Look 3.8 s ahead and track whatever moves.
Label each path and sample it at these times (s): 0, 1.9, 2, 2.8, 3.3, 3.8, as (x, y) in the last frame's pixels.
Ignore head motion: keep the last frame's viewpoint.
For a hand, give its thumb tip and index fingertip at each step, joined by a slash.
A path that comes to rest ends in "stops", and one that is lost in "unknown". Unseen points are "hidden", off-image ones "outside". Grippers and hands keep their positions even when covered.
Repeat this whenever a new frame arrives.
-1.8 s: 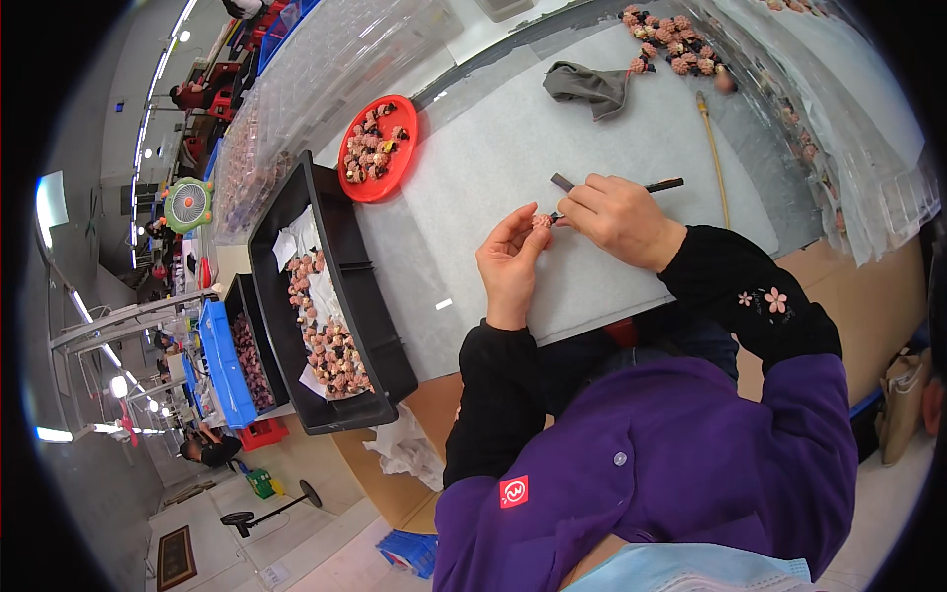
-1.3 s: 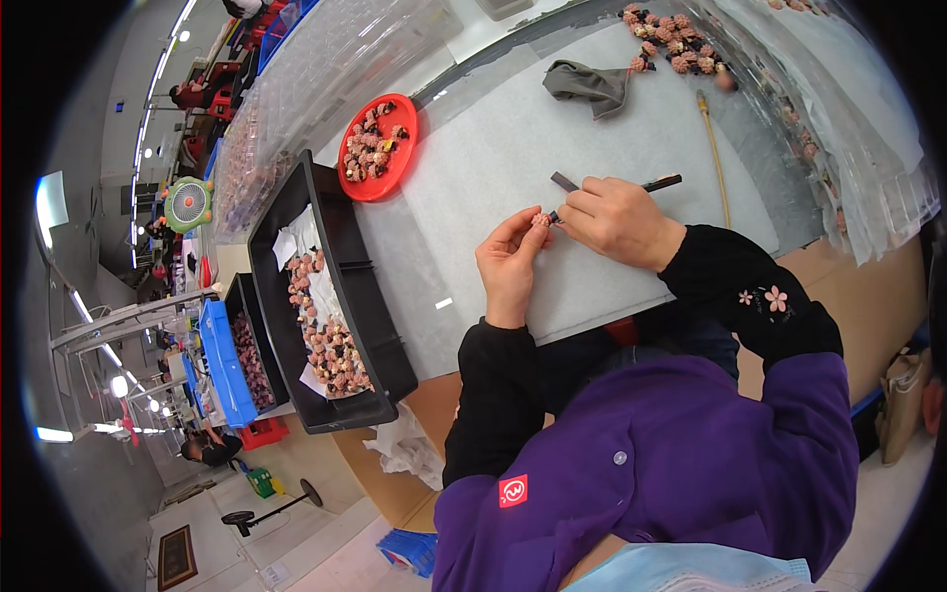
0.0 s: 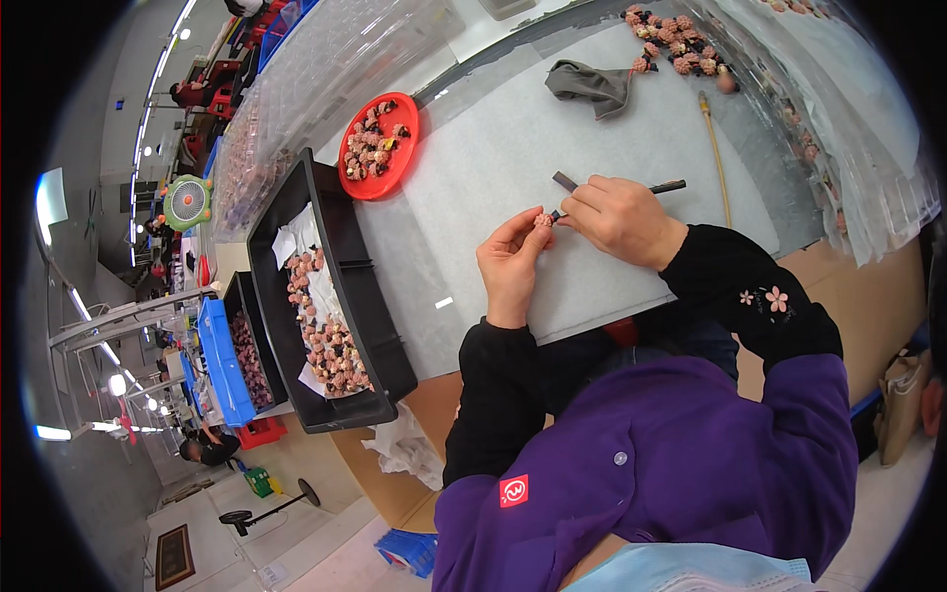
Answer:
black craft knife: (621, 200) (626, 186) (632, 180) (642, 166) stops
wooden-handled brush: (718, 160) (718, 160) (718, 160) (744, 172) (671, 201) (613, 271)
right hand: (571, 223)/(577, 211) (573, 201)/(574, 187) (575, 193)/(575, 179) (729, 138)/(731, 112) (661, 143)/(651, 113) (568, 252)/(573, 246)

